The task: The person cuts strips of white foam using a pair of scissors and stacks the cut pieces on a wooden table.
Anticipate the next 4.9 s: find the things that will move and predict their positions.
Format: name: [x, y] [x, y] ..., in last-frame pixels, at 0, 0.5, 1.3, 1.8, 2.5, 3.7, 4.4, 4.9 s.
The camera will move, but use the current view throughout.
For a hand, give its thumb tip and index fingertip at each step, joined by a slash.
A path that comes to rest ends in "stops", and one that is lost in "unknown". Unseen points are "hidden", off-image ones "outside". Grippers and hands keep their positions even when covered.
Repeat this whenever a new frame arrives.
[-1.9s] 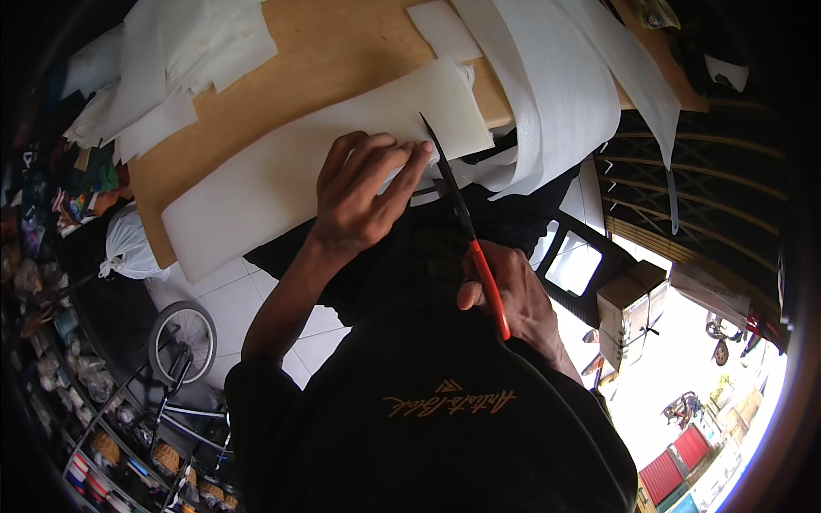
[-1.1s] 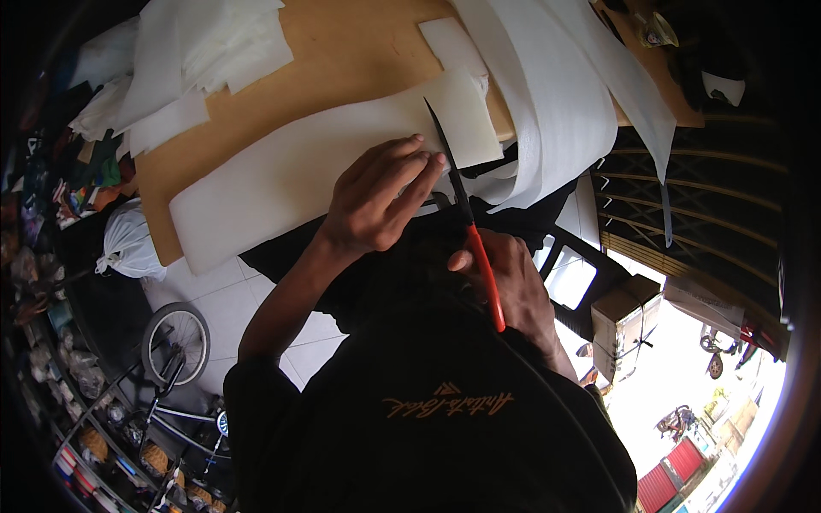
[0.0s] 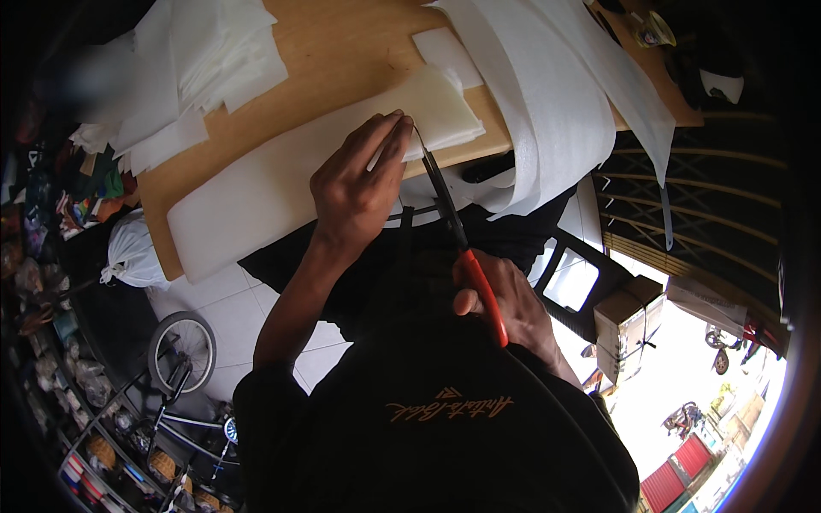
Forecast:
red-handled scissors: [463, 246] [462, 239] [458, 233] [449, 210] [445, 204] [453, 260] [442, 213] [431, 167]
long white foam strip: [305, 173] [305, 183] [291, 203] [284, 200] [267, 191] [264, 202] [285, 206] [271, 199]
left hand: [393, 148]/[407, 122] [395, 154]/[411, 124] [394, 156]/[405, 129] [401, 165]/[417, 139] [386, 154]/[396, 125] [357, 148]/[362, 116] [394, 171]/[408, 146] [399, 162]/[406, 137]
right hand: [462, 305]/[468, 283] [465, 287]/[468, 288] [447, 281]/[469, 278] [433, 234]/[464, 264] [432, 235]/[467, 253] [455, 322]/[456, 291] [442, 240]/[459, 272] [426, 194]/[424, 187]

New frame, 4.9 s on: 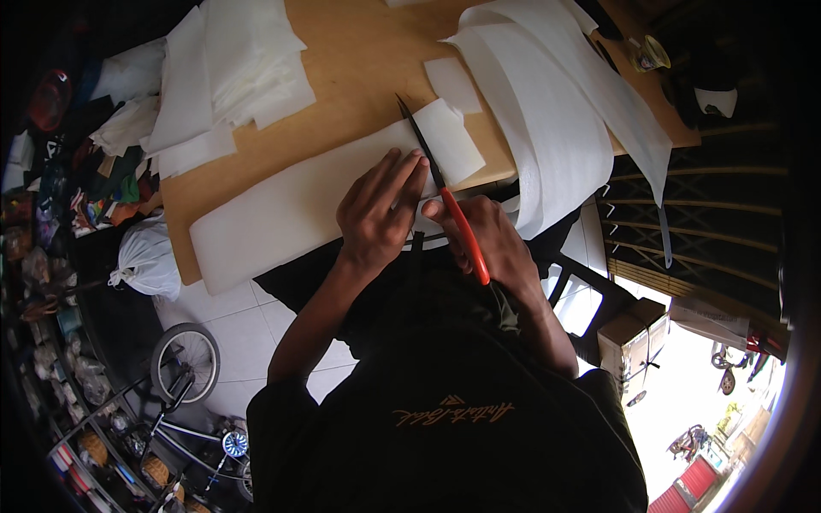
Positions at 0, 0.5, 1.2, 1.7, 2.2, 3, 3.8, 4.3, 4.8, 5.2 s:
red-handled scissors: [444, 191] [470, 201] [532, 227] [538, 229] [521, 234] [503, 230] [503, 304] [501, 301] [494, 292] [496, 279]
long white foam strip: [314, 203] [301, 200] [315, 181] [315, 181] [315, 181] [207, 240] [271, 244] [283, 245] [275, 256] [270, 287]
small white foam piece: [450, 141] [450, 141] [467, 127] [453, 57] [452, 81] stops
left hand: [415, 186]/[422, 163] [397, 175]/[410, 146] [449, 159]/[455, 125] [436, 89]/[441, 56] [322, 154]/[303, 120] [151, 313]/[124, 291] [272, 159]/[273, 133] [215, 152]/[270, 126] [240, 170]/[274, 133] [289, 196]/[284, 151]
right hand: [438, 216]/[436, 210] [456, 220]/[474, 251] [531, 254]/[512, 273] [542, 252]/[514, 270] [517, 266]/[511, 269] [508, 275]/[490, 268] [569, 349]/[501, 349] [582, 383]/[507, 360] [599, 397]/[502, 359] [546, 392]/[513, 336]

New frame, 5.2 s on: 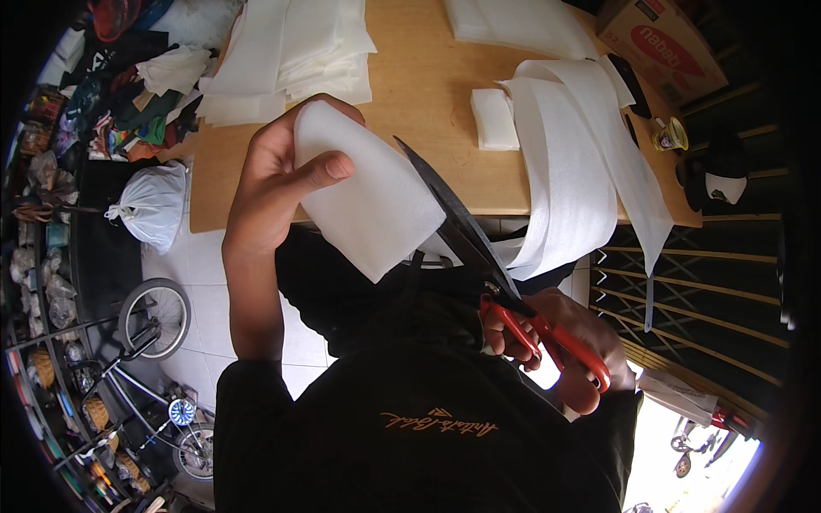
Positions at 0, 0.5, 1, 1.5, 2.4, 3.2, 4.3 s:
red-handled scissors: [498, 290] [490, 286] [494, 291] [491, 292] [487, 280] [472, 268] [451, 135]
long white foam strip: [369, 195] [357, 206] [350, 218] [360, 225] [384, 242] [377, 258] [276, 183]
left hand: [353, 162]/[353, 127] [357, 167]/[356, 129] [357, 181]/[355, 140] [388, 215]/[378, 165] [413, 240]/[403, 189] [416, 252]/[420, 207] [242, 130]/[261, 125]
right hand: [526, 397]/[500, 347] [526, 374]/[508, 343] [501, 357]/[527, 349] [537, 392]/[495, 345] [512, 326]/[505, 336] [490, 312]/[501, 332] [454, 151]/[480, 164]

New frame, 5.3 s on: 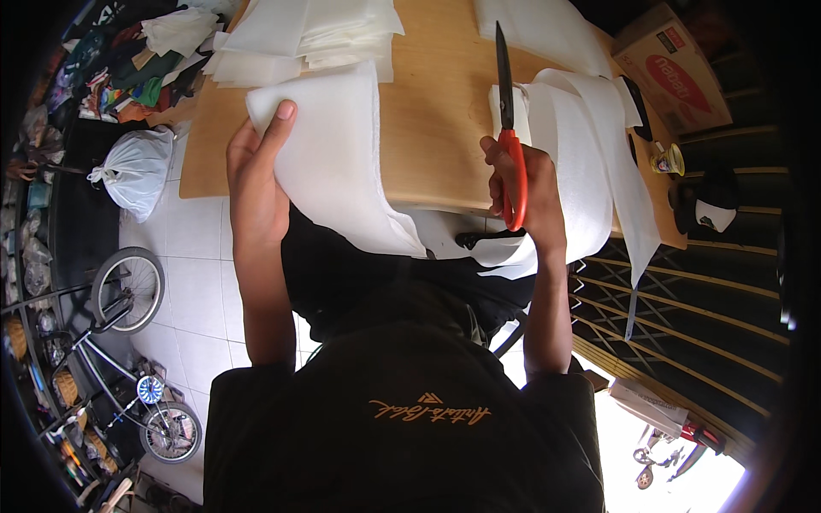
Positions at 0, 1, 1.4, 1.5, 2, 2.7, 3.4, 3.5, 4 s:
red-handled scissors: [508, 135] [478, 126] [478, 128] stops
long white foam strip: [330, 156] [346, 176] [363, 184] [359, 181] [402, 188] [424, 179] [432, 179] [425, 178] [440, 187]
left hand: [285, 102]/[301, 99] [307, 133]/[314, 125] [322, 142]/[328, 137] [323, 144]/[327, 138] [371, 171]/[368, 156] [388, 187]/[403, 170] [405, 187]/[409, 173] [395, 183]/[409, 171] [373, 179]/[413, 176]
right hand: [488, 145]/[495, 176] [477, 145]/[481, 150] [464, 151]/[486, 155] [465, 153]/[491, 158] [438, 212]/[470, 179] [430, 209]/[466, 170] [436, 220]/[457, 170] [437, 218]/[457, 167] [412, 230]/[453, 169]

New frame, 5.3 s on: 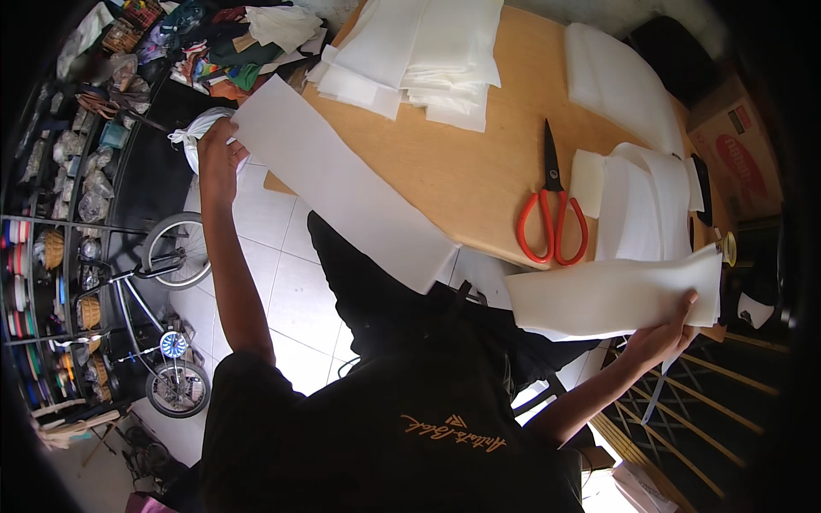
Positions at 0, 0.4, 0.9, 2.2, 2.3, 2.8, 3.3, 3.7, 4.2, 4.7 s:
long white foam strip: [613, 295] [606, 309] [595, 305] [578, 300] [577, 300] [562, 265] [545, 256] [527, 230] [514, 247] [547, 229]
thin white foam strip: [340, 183] [300, 92] [385, 23] [388, 43] [390, 41] [374, 37] stops
thin white foam strip: hidden hidden hidden hidden hidden hidden hidden hidden [480, 221] [435, 117]
left hand: [233, 122]/[245, 118] [241, 21]/[240, 22] outside [376, 109]/[393, 58] [382, 117]/[390, 61] [405, 80]/[392, 56] [392, 127]/[407, 115] [492, 220]/[497, 231] [483, 225]/[496, 210] [414, 87]/[406, 57]
right hand: [692, 294]/[685, 289] [661, 288]/[658, 274] [639, 290]/[637, 282] [619, 281]/[613, 277] [619, 282]/[612, 278] [598, 250]/[586, 240] [573, 239]/[571, 221] [549, 224]/[554, 205] [556, 223]/[562, 205] [576, 223]/[577, 205]

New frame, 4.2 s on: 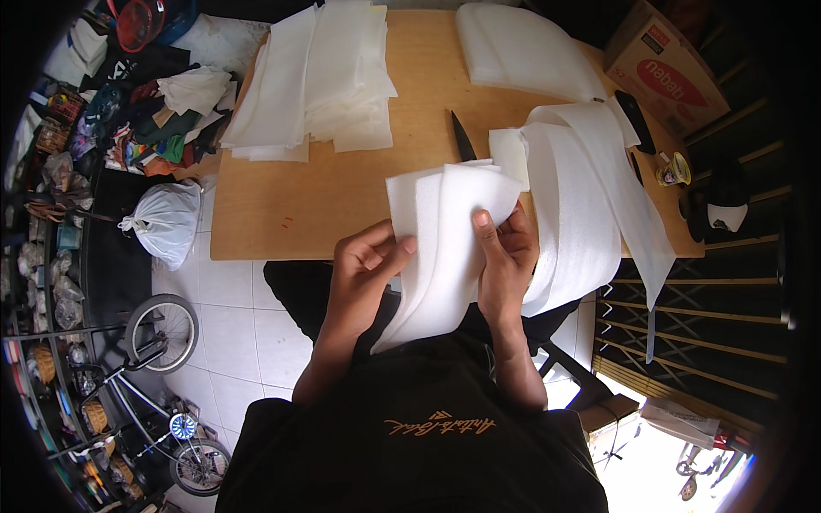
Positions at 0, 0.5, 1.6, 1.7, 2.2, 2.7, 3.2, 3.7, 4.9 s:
long white foam strip: [445, 250] [480, 218] [464, 237] [461, 232] [460, 223] [464, 232] [438, 230] [486, 267] [466, 203]
thin white foam strip: [403, 237] [329, 155] [327, 70] [328, 65] [320, 66] [320, 66] [320, 66] hidden hidden
thin white foam strip: hidden hidden hidden hidden hidden [397, 205] [250, 105] [303, 46] [299, 62]
left hand: [405, 240]/[417, 221] [301, 134]/[288, 108] [343, 51]/[324, 38] [347, 62]/[324, 49] [379, 120]/[380, 110] [369, 198]/[374, 183] [234, 26]/[239, 27] outside [441, 240]/[434, 224]
right hand: [480, 214]/[484, 192] [506, 203]/[505, 185] [485, 208]/[490, 190] [485, 206]/[490, 188] [489, 200]/[491, 181] [486, 204]/[487, 189] [456, 197]/[455, 190] [496, 222]/[495, 200] [502, 187]/[504, 171]

